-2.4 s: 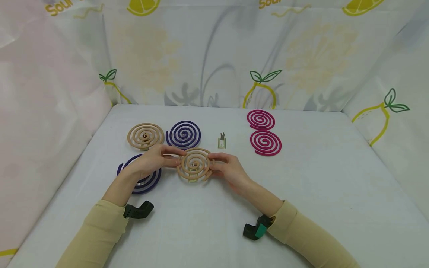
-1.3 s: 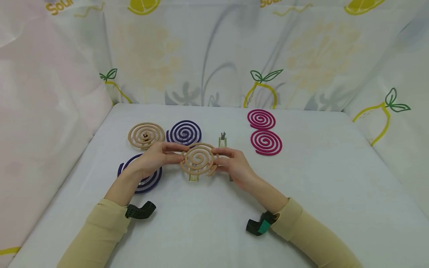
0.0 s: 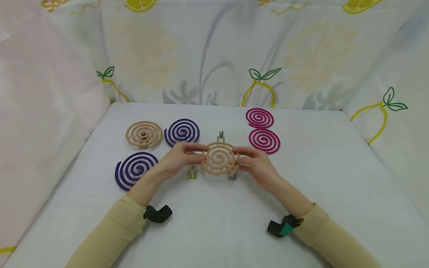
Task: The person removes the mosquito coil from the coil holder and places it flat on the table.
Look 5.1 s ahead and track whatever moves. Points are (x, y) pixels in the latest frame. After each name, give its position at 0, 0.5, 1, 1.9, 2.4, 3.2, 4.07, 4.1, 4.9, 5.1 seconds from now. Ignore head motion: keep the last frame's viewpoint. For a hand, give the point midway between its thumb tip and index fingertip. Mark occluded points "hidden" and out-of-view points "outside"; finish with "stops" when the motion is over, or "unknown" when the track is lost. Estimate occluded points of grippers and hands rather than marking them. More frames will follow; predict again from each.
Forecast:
tan mosquito coil: (219, 159) (229, 159) (237, 160) (251, 160) (261, 160) (270, 162) (271, 166) (271, 166) (272, 169) (272, 171)
left hand: (202, 154) (210, 154) (218, 151) (233, 154) (242, 155) (254, 158) (255, 160) (255, 160) (255, 164) (255, 164)
right hand: (231, 154) (240, 152) (250, 154) (263, 153) (271, 153) (283, 151) (283, 154) stops

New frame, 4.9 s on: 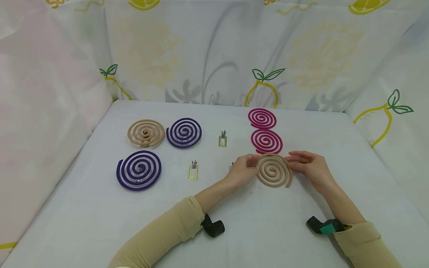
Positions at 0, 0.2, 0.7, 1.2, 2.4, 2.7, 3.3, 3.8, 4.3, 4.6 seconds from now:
left hand: (257, 164) (257, 165) (257, 165) (258, 165) (226, 144) (208, 134) (175, 123) (163, 123) stops
right hand: (286, 158) (286, 158) (286, 157) (286, 155) (253, 136) (243, 131) (224, 123) (209, 119) (200, 121) (197, 126)

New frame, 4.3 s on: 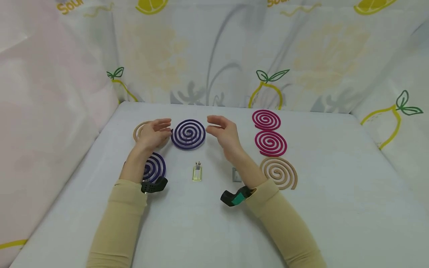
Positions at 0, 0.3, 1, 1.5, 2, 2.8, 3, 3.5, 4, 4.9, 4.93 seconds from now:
purple mosquito coil: (188, 134) (188, 134) (189, 134) (188, 134) (189, 133) (190, 131) (190, 130) (192, 127) (197, 124) (207, 120) (207, 120)
left hand: (166, 126) (166, 126) (167, 127) (167, 127) (168, 128) (170, 127) (171, 127) (172, 124) (177, 122) (188, 123) (188, 123)
right hand: (203, 123) (201, 127) (197, 137) (197, 138) (198, 137) (199, 135) (199, 134) (202, 130) (207, 125) (219, 119) (219, 118)

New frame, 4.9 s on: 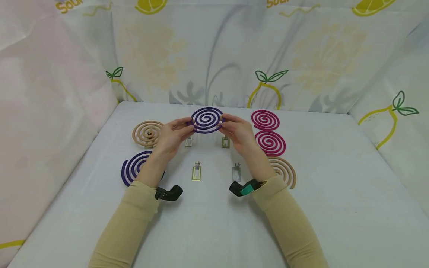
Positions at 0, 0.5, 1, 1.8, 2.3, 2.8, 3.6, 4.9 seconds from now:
purple mosquito coil: (206, 120) (211, 119) (218, 118) (238, 119) (245, 119) (257, 116) (272, 110) (287, 117)
left hand: (188, 122) (193, 122) (201, 122) (223, 122) (230, 123) (240, 118) (256, 115) (270, 119)
right hand: (219, 118) (225, 117) (230, 118) (250, 120) (258, 120) (270, 117) (286, 113) (300, 117)

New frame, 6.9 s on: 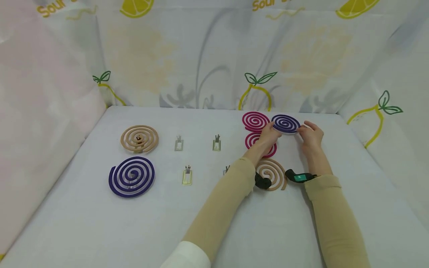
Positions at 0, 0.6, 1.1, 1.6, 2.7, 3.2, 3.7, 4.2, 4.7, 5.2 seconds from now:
left hand: (275, 127) (276, 127) (269, 120) (254, 119) (191, 141) (156, 144) (124, 147) (111, 156) (113, 168) (114, 171)
right hand: (298, 125) (298, 124) (293, 111) (283, 107) (228, 125) (194, 136) (166, 149) (153, 156) (146, 172) (144, 180)

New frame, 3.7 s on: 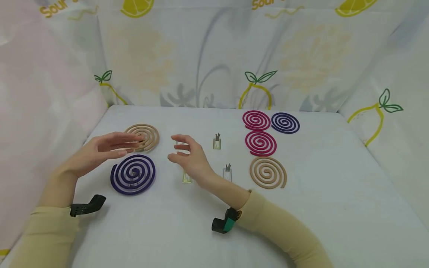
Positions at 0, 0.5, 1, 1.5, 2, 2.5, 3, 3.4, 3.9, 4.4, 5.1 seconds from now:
purple mosquito coil: (133, 175) (133, 175) (133, 175) (133, 175) (133, 174) (132, 173) (134, 170) (138, 167) (149, 157) (154, 152) (164, 145)
left hand: (125, 145) (112, 154) (114, 166) (115, 169) (118, 170) (117, 168) (117, 166) (120, 163) (129, 155) (135, 149) (143, 145)
right hand: (166, 147) (153, 154) (147, 170) (145, 178) (145, 178) (145, 176) (147, 172) (152, 164) (161, 154) (167, 149) (178, 141)

